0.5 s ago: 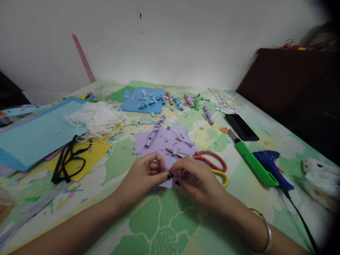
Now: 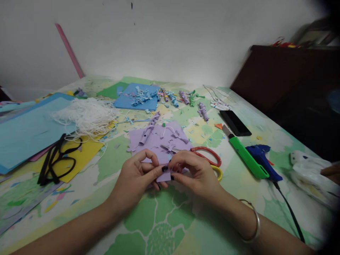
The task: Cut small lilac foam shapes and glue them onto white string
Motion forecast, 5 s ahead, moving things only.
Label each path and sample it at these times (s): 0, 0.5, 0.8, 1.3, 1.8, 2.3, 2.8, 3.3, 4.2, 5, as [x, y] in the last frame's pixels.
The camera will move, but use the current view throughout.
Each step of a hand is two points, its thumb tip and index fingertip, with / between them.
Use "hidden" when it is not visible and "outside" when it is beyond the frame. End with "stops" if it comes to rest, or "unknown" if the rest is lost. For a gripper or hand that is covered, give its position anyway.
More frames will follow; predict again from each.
small lilac foam cutout: [166, 167] [168, 168] [171, 167] [170, 166] [170, 165] [170, 165] [171, 168] [167, 169] [167, 175] [157, 150]
left hand: [169, 166]/[156, 166] [169, 166]/[165, 167] [168, 166]/[166, 169] [170, 166]/[165, 168] [169, 166]/[159, 162] [169, 167]/[166, 166] [171, 171]/[169, 171] [168, 173]/[169, 171] [166, 174]/[169, 179] [157, 153]/[153, 151]
right hand: [172, 174]/[169, 170] [174, 166]/[174, 166] [172, 169]/[176, 167] [172, 168]/[178, 166] [172, 168]/[179, 161] [172, 167]/[169, 160] [173, 171]/[169, 169] [173, 175]/[170, 169] [173, 180]/[170, 175] [197, 163]/[195, 153]

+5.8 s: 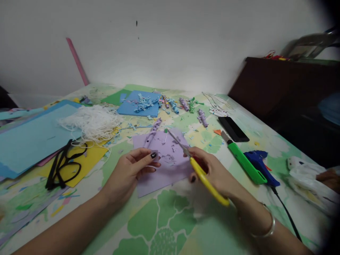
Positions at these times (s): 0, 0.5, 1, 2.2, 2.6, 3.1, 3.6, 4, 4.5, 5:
scissors with red and yellow handles: [195, 164] [178, 181] [178, 181] [186, 174] [182, 177] [178, 179] [178, 179] [179, 179] [180, 179] [181, 178]
small lilac foam cutout: [157, 153] [159, 159] [159, 159] [155, 153] [156, 155] [159, 161] [160, 161] [157, 158] [155, 155] [157, 158]
left hand: [157, 155]/[154, 154] [161, 160]/[160, 158] [161, 161]/[159, 159] [157, 155]/[155, 153] [159, 158]/[152, 148] [161, 163]/[156, 154] [162, 162]/[158, 156] [159, 160]/[154, 154] stops
right hand: [186, 178]/[186, 160] [169, 192]/[180, 180] [169, 189]/[180, 181] [176, 182]/[183, 171] [173, 187]/[181, 175] [169, 188]/[177, 175] [169, 188]/[178, 178] [171, 187]/[179, 177] [173, 188]/[179, 176] [174, 188]/[182, 176]

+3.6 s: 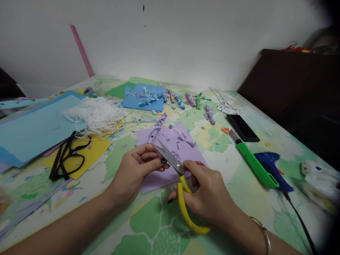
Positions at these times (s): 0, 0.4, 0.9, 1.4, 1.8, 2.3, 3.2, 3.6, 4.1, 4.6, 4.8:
small lilac foam cutout: [165, 158] [162, 155] [160, 152] [162, 154] [163, 157] [161, 153] [156, 149] stops
left hand: [168, 160]/[163, 153] [164, 157]/[159, 151] [162, 154]/[157, 148] [164, 157]/[159, 149] [163, 159]/[160, 151] [163, 156]/[159, 149] [157, 151]/[152, 143] [161, 154]/[156, 143] [159, 152]/[155, 143] [159, 154]/[156, 145] [158, 155]/[157, 144]
right hand: [174, 187]/[183, 177] [176, 186]/[185, 176] [178, 187]/[184, 174] [179, 187]/[187, 175] [177, 188]/[186, 177] [178, 187]/[188, 179] [174, 193]/[186, 181] [174, 194]/[187, 181] [174, 196]/[186, 181] [175, 194]/[185, 183] [179, 196]/[187, 186]

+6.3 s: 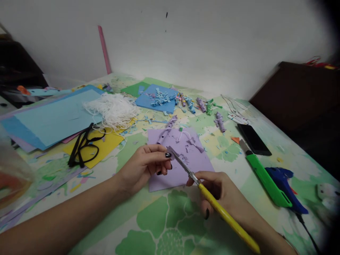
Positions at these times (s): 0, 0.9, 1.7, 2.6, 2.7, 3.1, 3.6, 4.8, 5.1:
scissors with red and yellow handles: [205, 190] [198, 189] [196, 187] [196, 187] [197, 187] [199, 186] stops
left hand: [172, 158]/[170, 156] [174, 155]/[170, 155] [175, 157]/[172, 157] [175, 158]/[173, 158] [174, 157]/[172, 157] [173, 156]/[172, 157] [171, 154]/[170, 154] [169, 152]/[169, 151] [169, 152]/[169, 152]
right hand: [190, 212]/[201, 200] [184, 203]/[199, 197] [183, 201]/[198, 196] [181, 200]/[196, 196] [183, 199]/[196, 195] [187, 196]/[195, 191] [183, 198]/[194, 185] [192, 195]/[194, 183] [190, 195]/[194, 183]

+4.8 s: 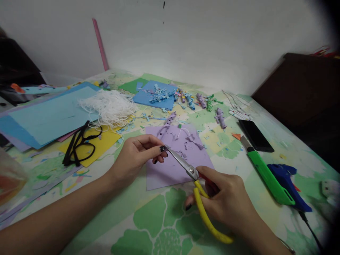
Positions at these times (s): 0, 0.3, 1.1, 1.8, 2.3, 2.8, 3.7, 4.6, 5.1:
scissors with red and yellow handles: [198, 183] [199, 183] [205, 171] [223, 168] [223, 168] [223, 168] [223, 168] [205, 170] [209, 168]
small lilac foam cutout: [165, 147] [165, 147] [174, 151] [191, 170] [190, 175] [189, 170] [185, 171] [177, 158] [170, 150]
left hand: [166, 149]/[166, 149] [166, 149]/[166, 149] [174, 153]/[173, 149] [191, 171]/[185, 169] [191, 176]/[189, 173] [190, 172]/[187, 171] [190, 174]/[184, 175] [180, 157]/[174, 158] [173, 150]/[168, 152]
right hand: [190, 193]/[193, 181] [189, 194]/[192, 181] [214, 170]/[201, 161] [197, 171]/[193, 171] [194, 173]/[193, 175] [194, 177]/[192, 172] [192, 176]/[189, 176] [201, 178]/[201, 163] [210, 171]/[209, 167]

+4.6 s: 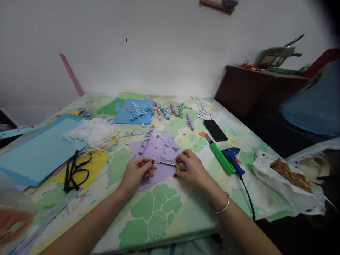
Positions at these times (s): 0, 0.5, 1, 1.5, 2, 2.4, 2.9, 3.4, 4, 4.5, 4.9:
scissors with red and yellow handles: [179, 166] [183, 164] [201, 158] stops
small lilac foam cutout: [155, 162] [150, 158] [159, 167] [155, 180] stops
thin string with lilac foam shapes: [167, 144] [167, 144] [167, 144] [163, 146] [154, 167] [156, 174] [161, 181] [159, 182] [160, 184] stops
left hand: [157, 161]/[154, 163] [151, 158]/[149, 160] [155, 174]/[155, 178] [154, 182]/[150, 193] [154, 168]/[155, 154] [153, 170]/[154, 171] [153, 170]/[155, 173] [151, 170]/[154, 174] [151, 176]/[155, 175] [150, 180]/[149, 181] [152, 180]/[158, 177]
right hand: [178, 172]/[176, 162] [183, 165]/[182, 163] [178, 144]/[180, 140] [164, 145]/[165, 141] [159, 169]/[159, 171] [159, 178]/[159, 179] [169, 191]/[164, 180] [169, 195]/[162, 186] [172, 193]/[166, 188] [170, 194]/[168, 191] [170, 194]/[168, 193]

